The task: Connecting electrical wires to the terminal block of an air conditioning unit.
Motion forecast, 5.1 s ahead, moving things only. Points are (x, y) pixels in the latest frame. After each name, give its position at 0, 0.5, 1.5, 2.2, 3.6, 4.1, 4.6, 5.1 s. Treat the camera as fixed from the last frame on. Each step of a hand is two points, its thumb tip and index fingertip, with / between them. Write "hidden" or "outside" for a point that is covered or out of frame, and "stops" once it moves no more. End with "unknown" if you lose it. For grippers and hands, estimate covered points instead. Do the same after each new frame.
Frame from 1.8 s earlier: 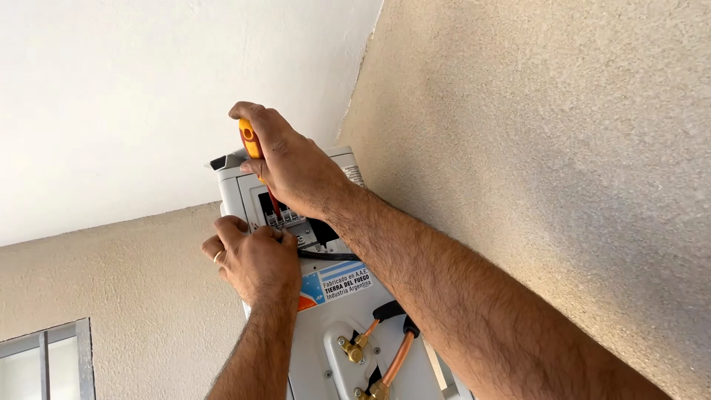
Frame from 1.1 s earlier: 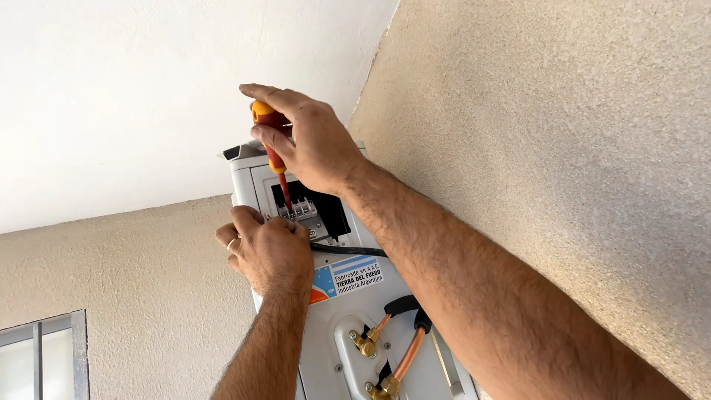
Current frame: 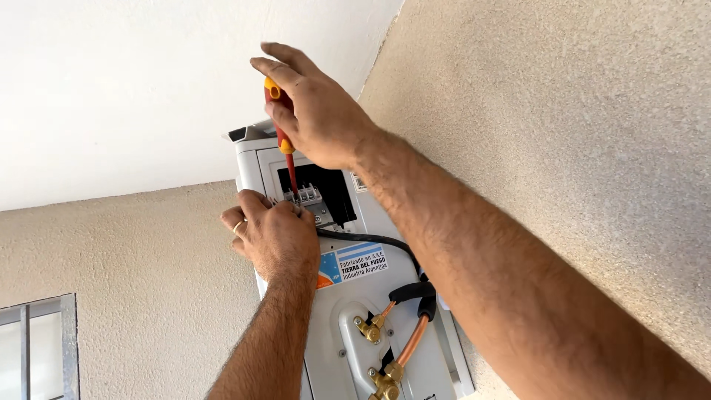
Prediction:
red and yellow screwdriver: (284, 141) (296, 147) (295, 131) (296, 131) (304, 119) (307, 120) (344, 230) (352, 216)
black electrical cable with wires: (350, 237) (345, 222) (345, 222) (345, 222) (345, 222) (345, 222) (321, 234) (326, 218)
left hand: (304, 214)/(293, 223) (305, 186)/(285, 184) (303, 168)/(298, 171) (303, 169)/(298, 172) (304, 159)/(300, 163) (305, 187)/(308, 184) (300, 225)/(292, 218) (296, 211)/(290, 194)
right hand: (256, 112)/(258, 66) (281, 123)/(285, 96) (278, 104)/(304, 84) (291, 114)/(296, 84) (281, 63)/(298, 83) (273, 29)/(282, 66) (322, 244)/(330, 227) (324, 225)/(325, 209)

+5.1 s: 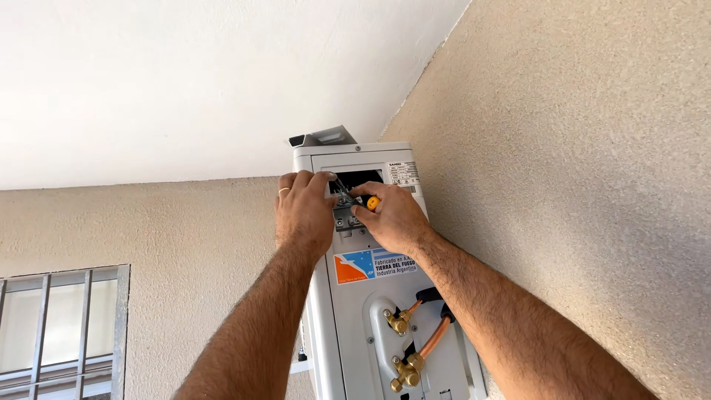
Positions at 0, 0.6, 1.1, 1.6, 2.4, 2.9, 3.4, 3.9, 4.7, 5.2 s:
red and yellow screwdriver: (375, 204) (370, 202) (372, 188) (360, 198) (370, 189) (376, 194) (411, 225) (414, 227) (424, 220) (423, 213)
black electrical cable with wires: (355, 201) (354, 201) (378, 229) (359, 225) (365, 218) (384, 225) (384, 223) (382, 222) (391, 219) (389, 216)
left hand: (329, 197)/(325, 182) (334, 187)/(336, 181) (341, 190)/(335, 186) (330, 206)/(324, 204) (336, 216)/(338, 211) (340, 222)/(344, 216) (347, 231)/(351, 227) (354, 234)/(355, 227) (364, 235)/(361, 231) (368, 233)/(362, 212)
right hand: (352, 210)/(354, 197) (345, 209)/(349, 199) (356, 193)/(356, 181) (344, 206)/(346, 196) (352, 201)/(359, 194) (359, 201)/(368, 200) (358, 202)/(369, 205) (362, 197)/(370, 203) (371, 188)/(379, 197) (369, 183)/(377, 192)

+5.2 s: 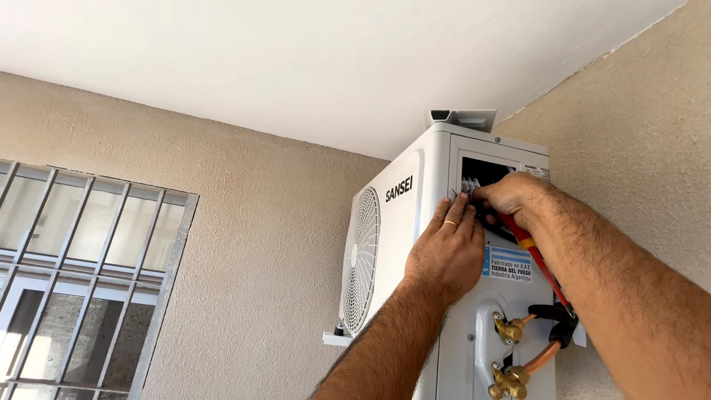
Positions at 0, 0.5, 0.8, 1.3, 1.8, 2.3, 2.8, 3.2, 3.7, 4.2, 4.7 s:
red and yellow screwdriver: (524, 240) (521, 239) (539, 242) (546, 120) (523, 132) (513, 128) (513, 127) (514, 125) (515, 124) (501, 120) (517, 124)
black electrical cable with wires: (501, 233) (502, 231) (513, 237) (518, 239) (522, 238) (523, 238) (523, 235) (527, 234) (529, 233) (523, 226) (521, 226)
left hand: (478, 244)/(472, 220) (479, 246)/(472, 218) (477, 247)/(471, 217) (468, 244)/(464, 217) (469, 242)/(466, 214) (469, 240)/(467, 213) (469, 235)/(468, 211) (472, 235)/(469, 212) (474, 232)/(471, 208) stops
right hand: (472, 191)/(477, 203) (473, 192)/(478, 202) (507, 191)/(511, 188) (541, 104)/(575, 59) (517, 114)/(548, 75) (517, 99)/(552, 52) (516, 95)/(533, 63) (510, 90)/(528, 80) (527, 84)/(533, 80) (514, 86)/(520, 93) (528, 113)/(540, 93)

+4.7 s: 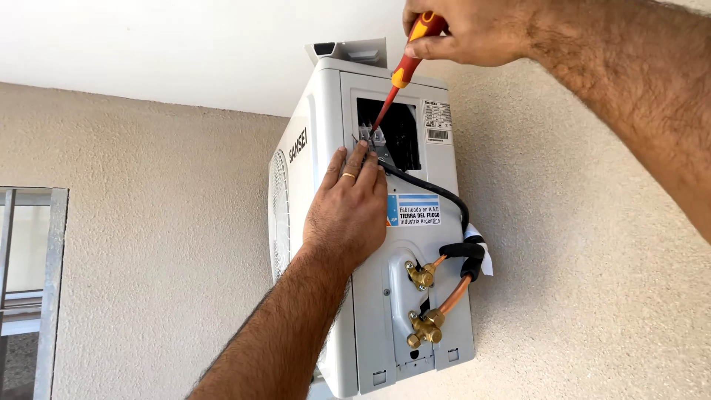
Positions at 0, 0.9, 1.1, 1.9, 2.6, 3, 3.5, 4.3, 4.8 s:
red and yellow screwdriver: (404, 71) (395, 53) (392, 52) (397, 61) (404, 72) (399, 83) (455, 183) (502, 262) (423, 188)
black electrical cable with wires: (421, 182) (420, 181) (420, 181) (420, 181) (420, 181) (420, 181) (395, 202) (404, 199) (400, 215)
left hand: (379, 193)/(375, 170) (387, 94)/(371, 92) (386, 93)/(370, 91) (387, 100)/(370, 102) (401, 110)/(383, 121) (397, 123)/(381, 128) (347, 185)/(349, 169) (358, 185)/(343, 184) (354, 183)/(345, 164)
right hand: (411, 56)/(422, 32) (397, 59)/(397, 25) (392, 61)/(399, 28) outside outside/(420, 6) outside/(424, 10) (420, 164)/(434, 182) (411, 210)/(419, 205) (405, 197)/(398, 196)

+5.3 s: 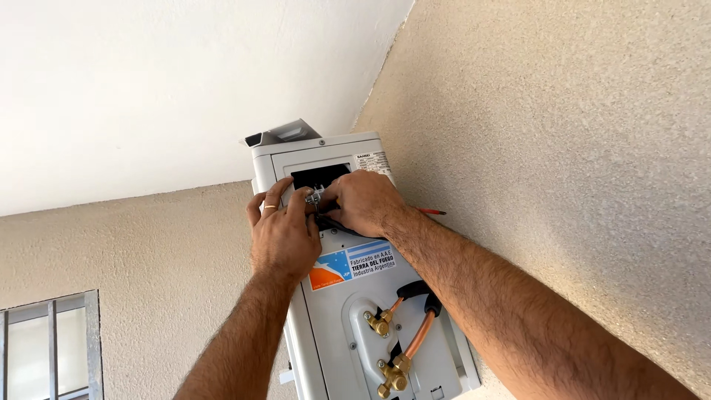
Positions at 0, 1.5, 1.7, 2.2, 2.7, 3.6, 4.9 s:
red and yellow screwdriver: (420, 211) hidden hidden (396, 216) (401, 215) (399, 215) (406, 186)
black electrical cable with wires: (342, 228) (356, 229) (359, 229) (371, 228) (371, 224) (370, 223) (351, 232)
left hand: (313, 215)/(308, 191) (325, 220)/(318, 218) (327, 216)/(323, 215) (335, 219)/(335, 217) (326, 220)/(339, 204) (330, 222)/(340, 205) (320, 221)/(314, 224)
right hand: (328, 217)/(327, 212) (325, 200)/(335, 198) (326, 200)/(338, 211) (338, 195)/(348, 203) (343, 190)/(355, 197) (341, 192)/(352, 200) (331, 211)/(337, 203)

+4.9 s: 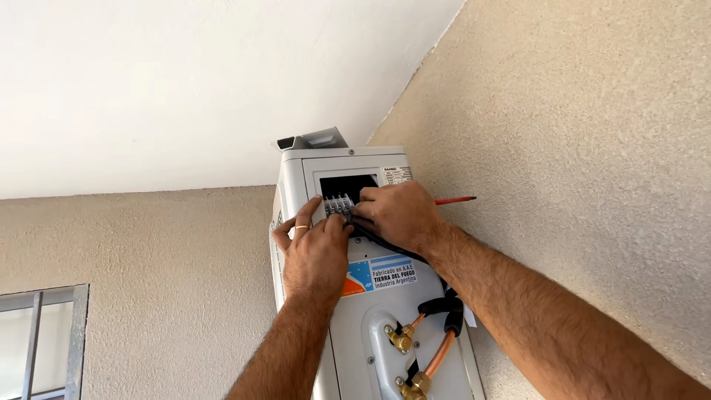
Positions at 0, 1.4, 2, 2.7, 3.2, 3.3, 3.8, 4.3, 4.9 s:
red and yellow screwdriver: (438, 202) (399, 135) (364, 165) (349, 151) (352, 153) (343, 150) (347, 140) (335, 135) (335, 136)
black electrical cable with wires: (386, 244) (380, 240) (369, 245) (368, 246) (368, 244) (367, 245) (367, 239) (355, 232) (350, 227)
left hand: (347, 230)/(340, 233) (337, 230)/(334, 226) (316, 242)/(324, 222) (315, 243)/(324, 223) (317, 240)/(323, 222) (317, 240)/(324, 222) (317, 236)/(322, 214) (328, 229)/(311, 222) (328, 227)/(314, 219)
right hand: (358, 220)/(365, 213) (402, 162)/(390, 122) (350, 154)/(371, 114) (326, 146)/(346, 100) (327, 140)/(346, 94) (313, 141)/(337, 98) (318, 124)/(318, 81) (323, 130)/(317, 80) (311, 129)/(305, 74)

